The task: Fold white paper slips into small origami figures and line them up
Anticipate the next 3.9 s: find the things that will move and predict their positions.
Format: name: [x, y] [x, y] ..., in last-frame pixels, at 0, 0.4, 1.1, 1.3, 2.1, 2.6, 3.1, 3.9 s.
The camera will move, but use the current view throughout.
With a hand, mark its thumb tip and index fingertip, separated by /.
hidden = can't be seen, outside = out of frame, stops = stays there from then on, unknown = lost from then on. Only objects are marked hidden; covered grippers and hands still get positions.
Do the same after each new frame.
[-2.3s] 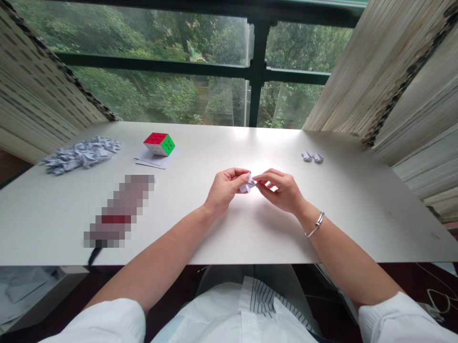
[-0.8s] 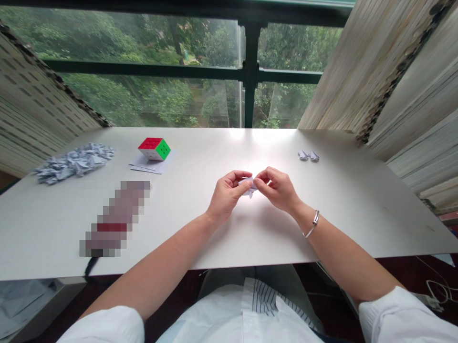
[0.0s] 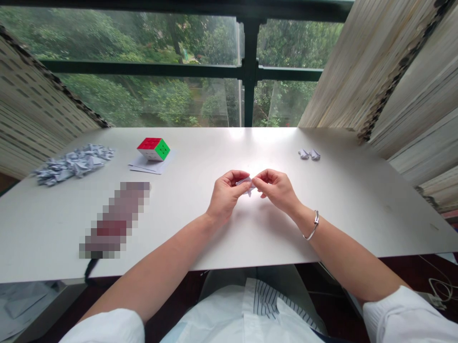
right hand: [252, 180]/[255, 184] [251, 180]/[254, 185] [251, 179]/[255, 184] [258, 173]/[261, 178] [255, 179]/[260, 185] [252, 183]/[259, 189] stops

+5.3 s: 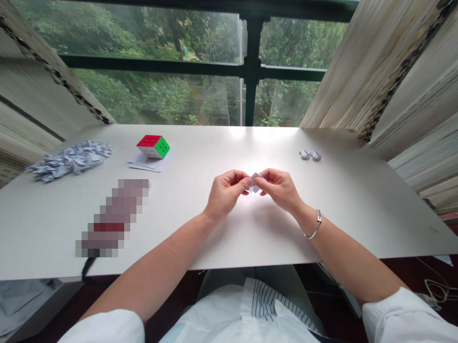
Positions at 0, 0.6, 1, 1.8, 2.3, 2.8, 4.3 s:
small white folded origami paper: [254, 183] [252, 181] [252, 179] [252, 177] [253, 172] stops
left hand: [254, 180]/[250, 182] [252, 177]/[249, 179] [252, 176]/[250, 177] [253, 176]/[249, 180] [252, 177]/[248, 168] [249, 176]/[247, 168] [251, 179]/[248, 175]

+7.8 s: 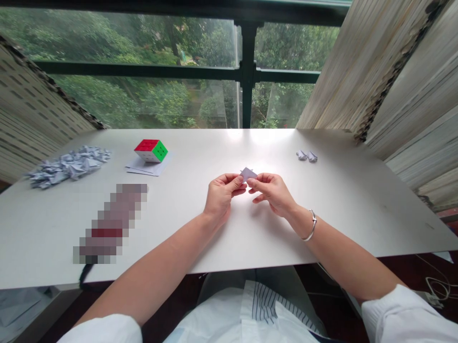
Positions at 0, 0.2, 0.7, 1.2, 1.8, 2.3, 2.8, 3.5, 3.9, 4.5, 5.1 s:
small white folded origami paper: [248, 174] [249, 173] [248, 173] [249, 178] [245, 183] [244, 183] [244, 183] [243, 184] [245, 186] stops
right hand: [246, 181]/[251, 186] [248, 179]/[254, 185] [247, 179]/[250, 184] [253, 177]/[256, 177] [250, 184]/[250, 183] [251, 186]/[247, 184] [250, 188]/[243, 182] [251, 179]/[246, 179] [248, 182]/[251, 185] [248, 181]/[251, 186] [246, 185]/[249, 191]

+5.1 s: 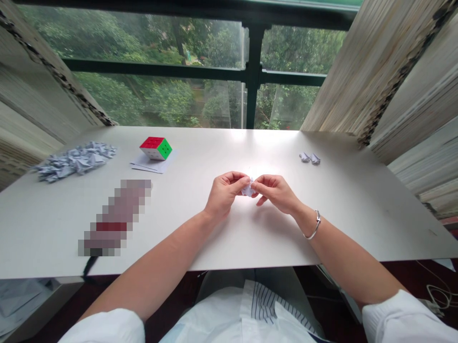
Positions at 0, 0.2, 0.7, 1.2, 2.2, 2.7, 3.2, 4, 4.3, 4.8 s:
small white folded origami paper: [248, 188] [247, 189] [249, 186] [249, 187] [246, 181] [253, 178] stops
left hand: [251, 179]/[248, 181] [250, 177]/[247, 182] [252, 179]/[248, 179] [253, 181]/[248, 181] [250, 178]/[246, 172] [249, 179]/[250, 167] [251, 181]/[250, 172] [253, 181]/[248, 177] [253, 182]/[247, 180] [251, 183]/[246, 182]
right hand: [250, 185]/[253, 191] [249, 186]/[254, 193] [250, 184]/[253, 189] [247, 187]/[252, 192] [252, 185]/[252, 183] [257, 182]/[259, 184] [257, 183]/[260, 187] [259, 178]/[261, 183] [256, 179]/[260, 185] [255, 181]/[259, 185]

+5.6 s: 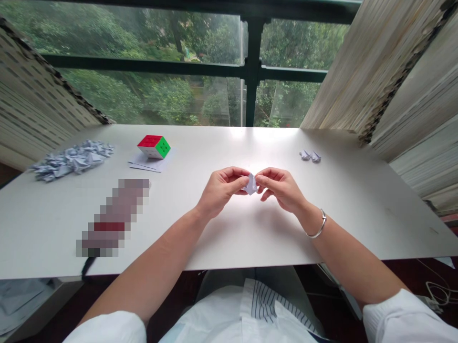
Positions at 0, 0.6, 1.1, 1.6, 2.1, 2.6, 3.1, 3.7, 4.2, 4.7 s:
small white folded origami paper: [250, 184] [253, 191] [253, 192] [253, 190] [254, 191] [252, 190] [247, 186] [243, 175] [248, 177] [251, 176]
left hand: [252, 179]/[251, 176] [255, 185]/[253, 184] [257, 186]/[255, 186] [256, 183]/[253, 183] [257, 185]/[254, 185] [254, 180]/[249, 183] [249, 177]/[247, 177] [240, 170]/[233, 171] [246, 173]/[242, 172] [250, 177]/[244, 173]
right hand: [257, 178]/[257, 181] [256, 185]/[257, 187] [255, 185]/[257, 189] [256, 182]/[257, 186] [255, 183]/[258, 187] [253, 181]/[254, 185] [251, 184]/[254, 180] [245, 188]/[254, 183] [250, 185]/[251, 182] [253, 180]/[254, 184]

